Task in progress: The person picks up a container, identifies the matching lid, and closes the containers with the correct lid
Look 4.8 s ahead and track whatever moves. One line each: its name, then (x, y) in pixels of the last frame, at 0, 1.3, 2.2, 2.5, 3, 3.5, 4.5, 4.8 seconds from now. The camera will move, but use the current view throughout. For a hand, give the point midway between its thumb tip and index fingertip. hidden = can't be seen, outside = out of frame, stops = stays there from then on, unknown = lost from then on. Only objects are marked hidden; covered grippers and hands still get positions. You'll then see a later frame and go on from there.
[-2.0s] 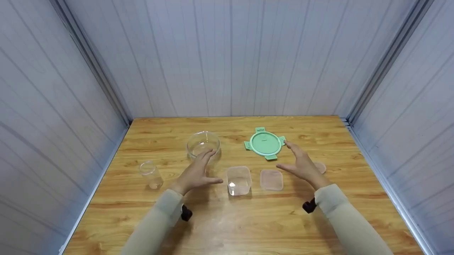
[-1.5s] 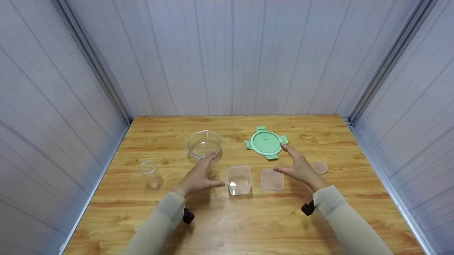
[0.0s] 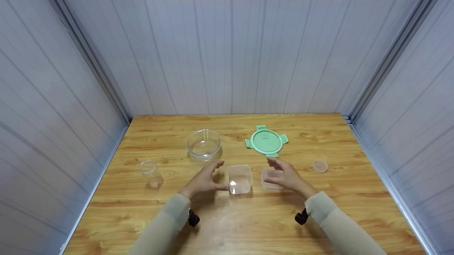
left hand: (224, 173) (229, 174) (231, 175) (232, 176) (234, 180) (236, 184) stops
right hand: (263, 167) (248, 173) (243, 174) (243, 176) (245, 180) stops

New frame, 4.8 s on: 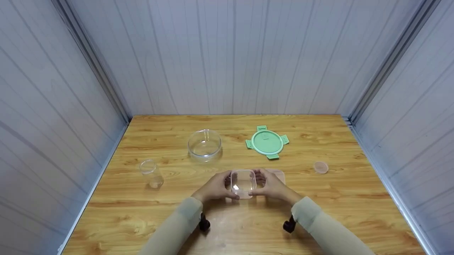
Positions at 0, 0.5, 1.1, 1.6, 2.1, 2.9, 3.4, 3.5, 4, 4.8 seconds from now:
right hand: (248, 181) (247, 181) (250, 177) (254, 176) (258, 175) (261, 170) (264, 170) (265, 170) (269, 170) (273, 173)

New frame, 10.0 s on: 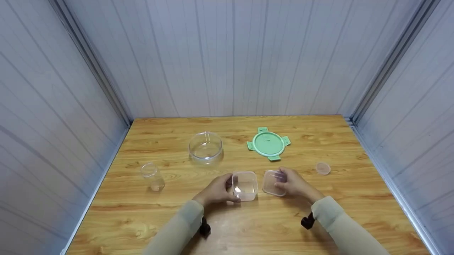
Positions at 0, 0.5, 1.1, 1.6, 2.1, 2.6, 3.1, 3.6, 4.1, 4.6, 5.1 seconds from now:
translucent square plastic lid: (275, 183) (275, 183) (275, 183) (275, 183) (275, 178) (274, 170) (272, 167) (266, 164) (259, 165) (254, 168) (253, 169)
left hand: (236, 192) (238, 188) (230, 185) (226, 179) (227, 171) (230, 164) (234, 161) (239, 160) (242, 159) stops
right hand: (273, 180) (273, 180) (273, 179) (273, 181) (273, 175) (273, 167) (270, 162) (265, 161) (259, 162) (256, 163) (252, 162)

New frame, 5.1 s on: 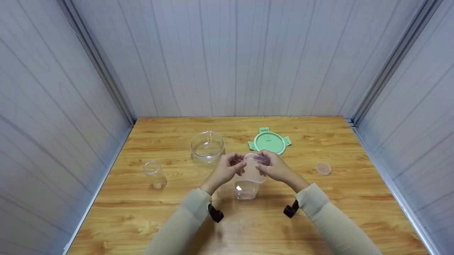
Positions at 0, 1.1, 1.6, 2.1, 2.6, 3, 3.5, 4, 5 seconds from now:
translucent square plastic lid: (253, 168) (249, 166) (249, 169) (248, 171) (247, 173) (246, 175) (247, 178) stops
left hand: (244, 160) (238, 160) (240, 169) (238, 171) (237, 173) (238, 175) stops
right hand: (253, 161) (254, 159) (254, 161) (252, 167) (250, 171) (250, 174) (250, 176) (250, 179) (247, 177)

